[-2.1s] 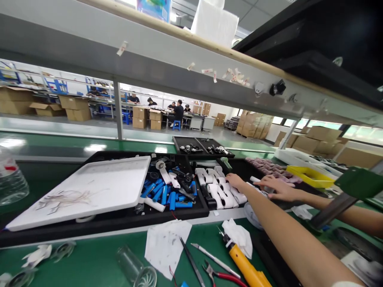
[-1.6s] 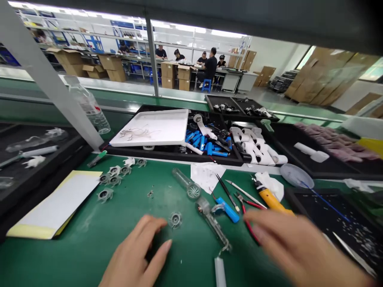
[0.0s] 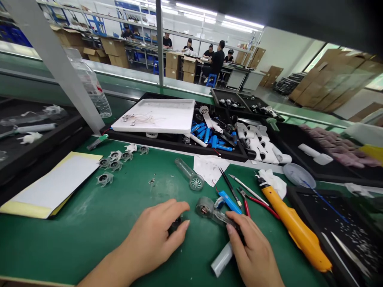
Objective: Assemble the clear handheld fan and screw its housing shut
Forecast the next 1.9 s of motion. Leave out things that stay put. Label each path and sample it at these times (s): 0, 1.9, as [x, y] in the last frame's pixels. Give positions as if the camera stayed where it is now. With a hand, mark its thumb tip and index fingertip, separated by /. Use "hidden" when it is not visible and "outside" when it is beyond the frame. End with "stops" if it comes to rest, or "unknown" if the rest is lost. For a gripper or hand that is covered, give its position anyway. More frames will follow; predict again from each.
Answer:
clear fan housing with motor and wired battery: [218, 216] outside
left hand: [183, 221]/[189, 215] [325, 205]/[337, 211]
right hand: [231, 226]/[226, 216] outside

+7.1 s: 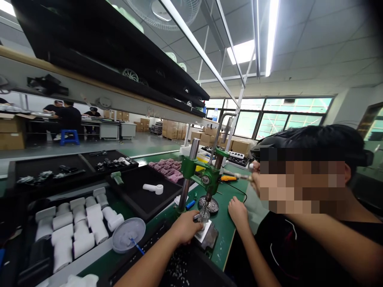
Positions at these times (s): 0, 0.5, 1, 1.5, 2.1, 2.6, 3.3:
clear fan housing with motor and wired battery: [200, 217] [198, 221] [196, 258] hidden hidden hidden hidden
left hand: [203, 223]/[199, 218] [201, 225]/[197, 216] [197, 255]/[197, 280] unknown
right hand: [222, 201]/[223, 199] [224, 196]/[223, 196] [231, 203]/[220, 203] outside unknown

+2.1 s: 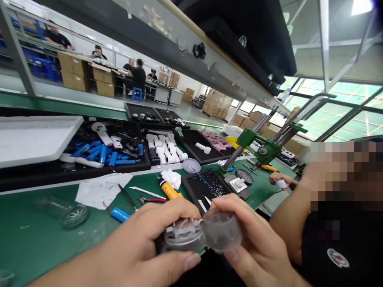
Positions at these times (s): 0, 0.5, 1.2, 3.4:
clear fan housing with motor and wired battery: [202, 234] [211, 238] [225, 266] [243, 178]
left hand: [196, 254]/[198, 238] [208, 260]/[204, 253] outside/[211, 272] [239, 178]/[241, 179]
right hand: [228, 254]/[218, 206] [239, 262]/[226, 229] [253, 268]/[247, 259] unknown

